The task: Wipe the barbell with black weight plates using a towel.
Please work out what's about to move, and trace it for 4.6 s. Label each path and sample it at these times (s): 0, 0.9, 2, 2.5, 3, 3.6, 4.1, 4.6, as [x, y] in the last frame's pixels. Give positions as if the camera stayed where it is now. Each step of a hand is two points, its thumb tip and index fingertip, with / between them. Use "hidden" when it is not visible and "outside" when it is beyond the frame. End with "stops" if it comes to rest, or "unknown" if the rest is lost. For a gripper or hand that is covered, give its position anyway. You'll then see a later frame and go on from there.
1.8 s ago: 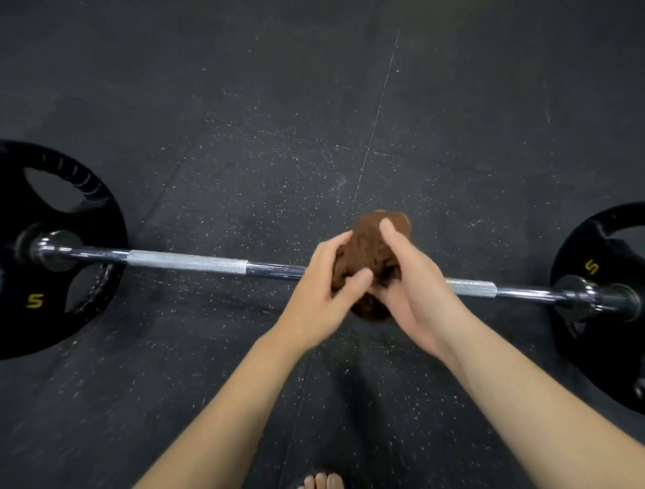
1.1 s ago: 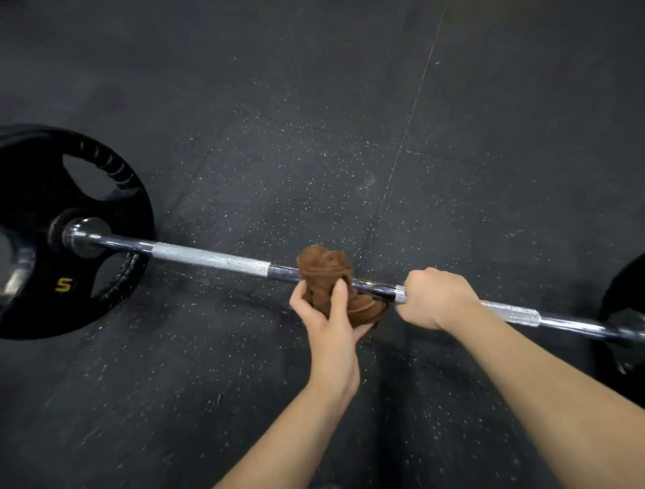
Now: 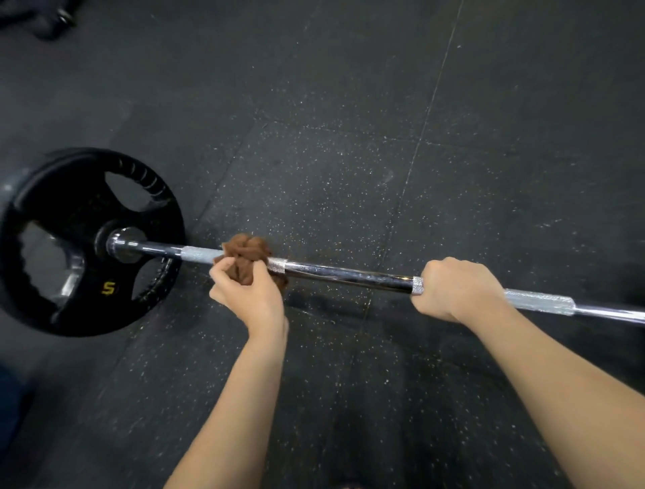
brown towel: [248, 259] [279, 262] [292, 257] [303, 262] [224, 255] [218, 257] [228, 259] [226, 259]
left hand: [258, 266]/[240, 258] [301, 249]/[278, 266] [311, 255]/[290, 265] [319, 261]/[303, 270] [238, 251]/[223, 262] [216, 244]/[211, 262] [229, 253]/[222, 269] [232, 252]/[222, 267]

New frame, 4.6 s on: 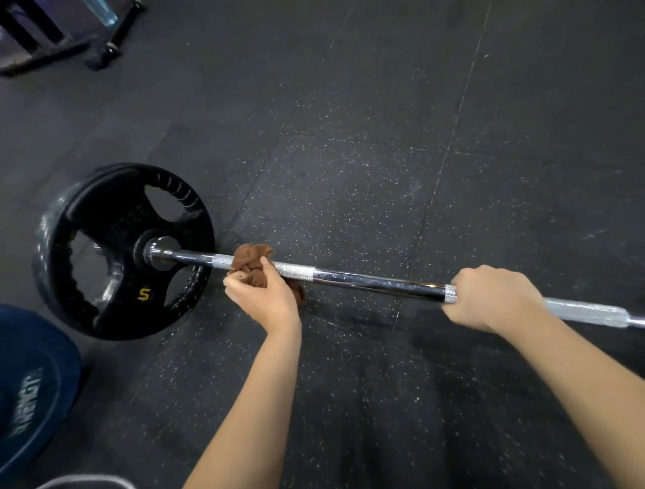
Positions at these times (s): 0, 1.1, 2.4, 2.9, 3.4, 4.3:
brown towel: [257, 268] [181, 252] [204, 246] [199, 248] [192, 256] [205, 250]
left hand: [263, 260]/[253, 275] [183, 247]/[169, 260] [214, 238]/[225, 236] [205, 216]/[197, 242] [203, 236]/[191, 252] [214, 228]/[209, 246]
right hand: [449, 298]/[462, 300] [334, 262]/[381, 296] [342, 264]/[378, 294] [340, 260]/[379, 297] stops

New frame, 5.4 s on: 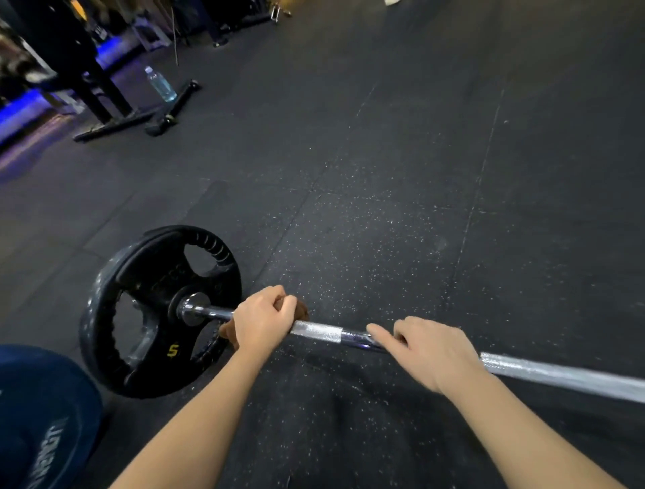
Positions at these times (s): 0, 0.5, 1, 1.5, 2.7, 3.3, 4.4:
brown towel: [264, 318] [260, 325] [282, 320] [297, 330] [292, 331] [302, 328] [413, 340]
left hand: [286, 298]/[275, 313] [300, 295]/[286, 314] [309, 303]/[300, 314] [349, 308]/[338, 322] [336, 307]/[328, 320] [353, 299]/[348, 315] [484, 325]/[472, 339]
right hand: [373, 324]/[405, 346] [487, 329]/[514, 367] [481, 330]/[507, 366] [484, 328]/[514, 365] [492, 338]/[515, 376] [499, 340]/[519, 374] [581, 357]/[614, 398]

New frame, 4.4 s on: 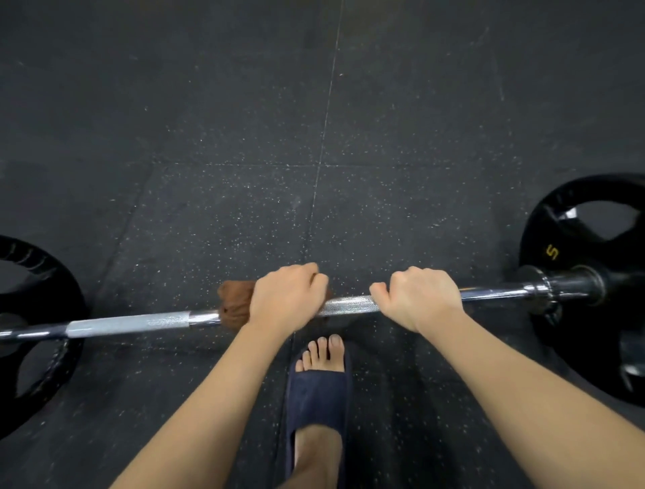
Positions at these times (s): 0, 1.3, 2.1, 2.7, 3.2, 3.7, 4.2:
brown towel: [257, 301] [256, 292] [315, 290] [307, 289] [374, 278] [377, 278] [382, 279]
left hand: [315, 272]/[308, 286] [304, 269]/[294, 286] [362, 262]/[358, 281] [337, 269]/[330, 280] [397, 262]/[383, 274] [432, 256]/[420, 272] [419, 260]/[412, 274]
right hand: [385, 278]/[406, 302] [382, 272]/[404, 295] [445, 267]/[463, 287] [445, 266]/[465, 288] [448, 262]/[468, 286] [444, 260]/[460, 280] [468, 258]/[478, 275]

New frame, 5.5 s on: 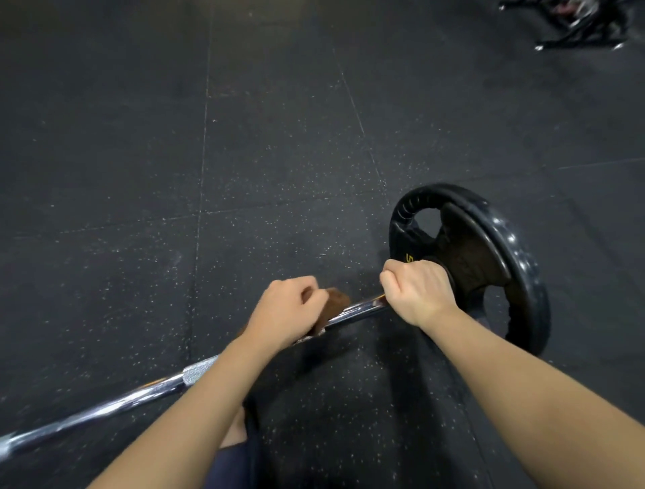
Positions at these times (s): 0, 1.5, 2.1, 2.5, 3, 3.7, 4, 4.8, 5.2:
brown towel: [314, 310] [338, 312] [319, 328] [355, 300] [360, 202] hidden hidden hidden hidden
left hand: [317, 290]/[309, 307] [335, 291]/[337, 311] [326, 294]/[315, 315] [362, 287]/[353, 303] [347, 111]/[354, 163] unknown
right hand: [389, 265]/[392, 279] [395, 281]/[383, 271] [397, 279]/[388, 286] [399, 287]/[395, 289] [519, 219]/[459, 238] unknown

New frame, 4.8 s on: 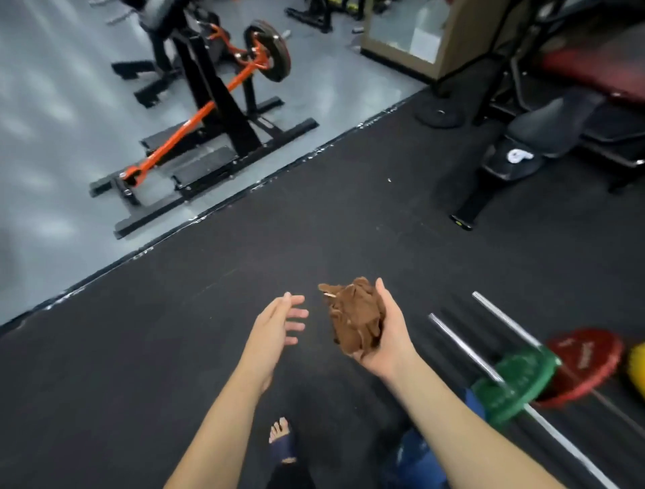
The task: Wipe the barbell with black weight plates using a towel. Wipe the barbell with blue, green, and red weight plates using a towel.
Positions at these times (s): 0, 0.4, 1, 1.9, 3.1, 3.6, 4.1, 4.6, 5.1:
brown towel: [355, 317] [422, 295] [472, 278] [410, 362] [407, 378] [404, 374] [413, 404] [418, 414] [409, 403]
left hand: [286, 295]/[305, 300] [388, 225]/[399, 240] [479, 225]/[474, 243] [469, 347]/[463, 346] [445, 360]/[473, 360] stops
right hand: [375, 280]/[337, 295] [447, 277]/[416, 275] [487, 277]/[477, 269] [421, 365]/[414, 371] [404, 374]/[405, 383] [405, 372]/[401, 381] [416, 406]/[414, 414] [426, 410]/[417, 423] [413, 403]/[409, 410]

